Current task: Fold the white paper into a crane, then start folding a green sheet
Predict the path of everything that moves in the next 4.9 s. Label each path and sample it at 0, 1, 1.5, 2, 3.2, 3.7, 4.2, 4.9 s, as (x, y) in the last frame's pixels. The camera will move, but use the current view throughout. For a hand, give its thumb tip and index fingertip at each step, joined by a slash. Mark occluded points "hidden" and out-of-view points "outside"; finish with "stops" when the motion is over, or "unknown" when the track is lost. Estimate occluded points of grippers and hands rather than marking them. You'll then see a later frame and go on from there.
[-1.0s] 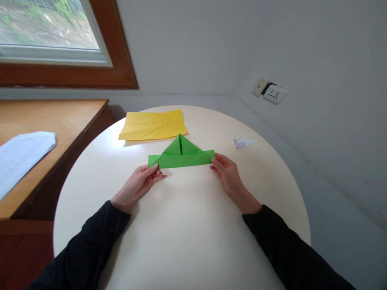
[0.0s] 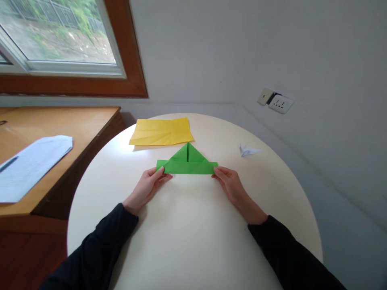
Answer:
folded green paper: (187, 161) (189, 166) (189, 168) (188, 169) (189, 172) (192, 169) (198, 170) (205, 171)
left hand: (166, 168)/(170, 170) (170, 173)/(168, 163) (170, 176)/(173, 167) (177, 184)/(175, 168) (172, 176)/(175, 168) (171, 178)/(175, 168) (181, 188)/(186, 174) (187, 192)/(189, 174)
right hand: (213, 169)/(210, 170) (211, 168)/(214, 159) (211, 168)/(209, 168) (212, 169)/(208, 166) (209, 172)/(204, 170) (213, 170)/(210, 164) (212, 169)/(220, 158) (202, 170)/(206, 160)

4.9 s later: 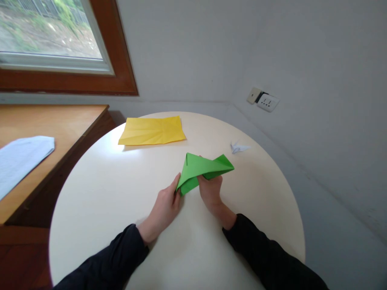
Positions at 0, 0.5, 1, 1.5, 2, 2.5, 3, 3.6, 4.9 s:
folded green paper: (197, 169) (193, 172) (181, 178) (178, 181) (176, 173) (186, 181) (178, 174) (181, 187) (176, 185)
left hand: (179, 191)/(181, 173) (180, 190)/(186, 185) (181, 188)/(181, 185) (176, 184)/(176, 177) (176, 183)/(178, 178) (176, 188)/(182, 171) (175, 185)/(180, 181) (179, 189)/(182, 185) (172, 187)/(170, 164)
right hand: (194, 168)/(198, 158) (196, 167)/(195, 158) (193, 177)/(186, 161) (190, 174)/(188, 163) (179, 190)/(167, 178) (178, 189)/(173, 180) (176, 193)/(166, 185) (192, 178)/(192, 159) (190, 186)/(174, 177)

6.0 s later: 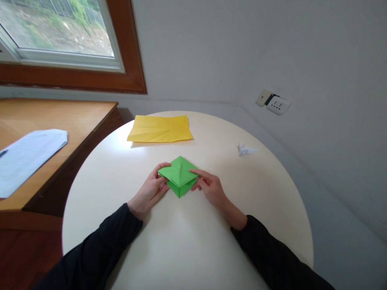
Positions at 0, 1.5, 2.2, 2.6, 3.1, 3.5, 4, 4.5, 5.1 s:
left hand: (174, 178)/(169, 165) (173, 170)/(173, 176) (171, 169)/(173, 170) (171, 169)/(170, 167) (175, 175)/(173, 165) (177, 177)/(174, 170) (174, 174)/(172, 171) (173, 171)/(171, 172) (176, 172)/(174, 168)
right hand: (195, 178)/(188, 169) (200, 170)/(198, 172) (199, 171)/(197, 172) (199, 172)/(197, 165) (195, 177)/(195, 165) (194, 178)/(194, 168) (195, 175)/(196, 174) (197, 176)/(199, 181) (193, 182)/(191, 180)

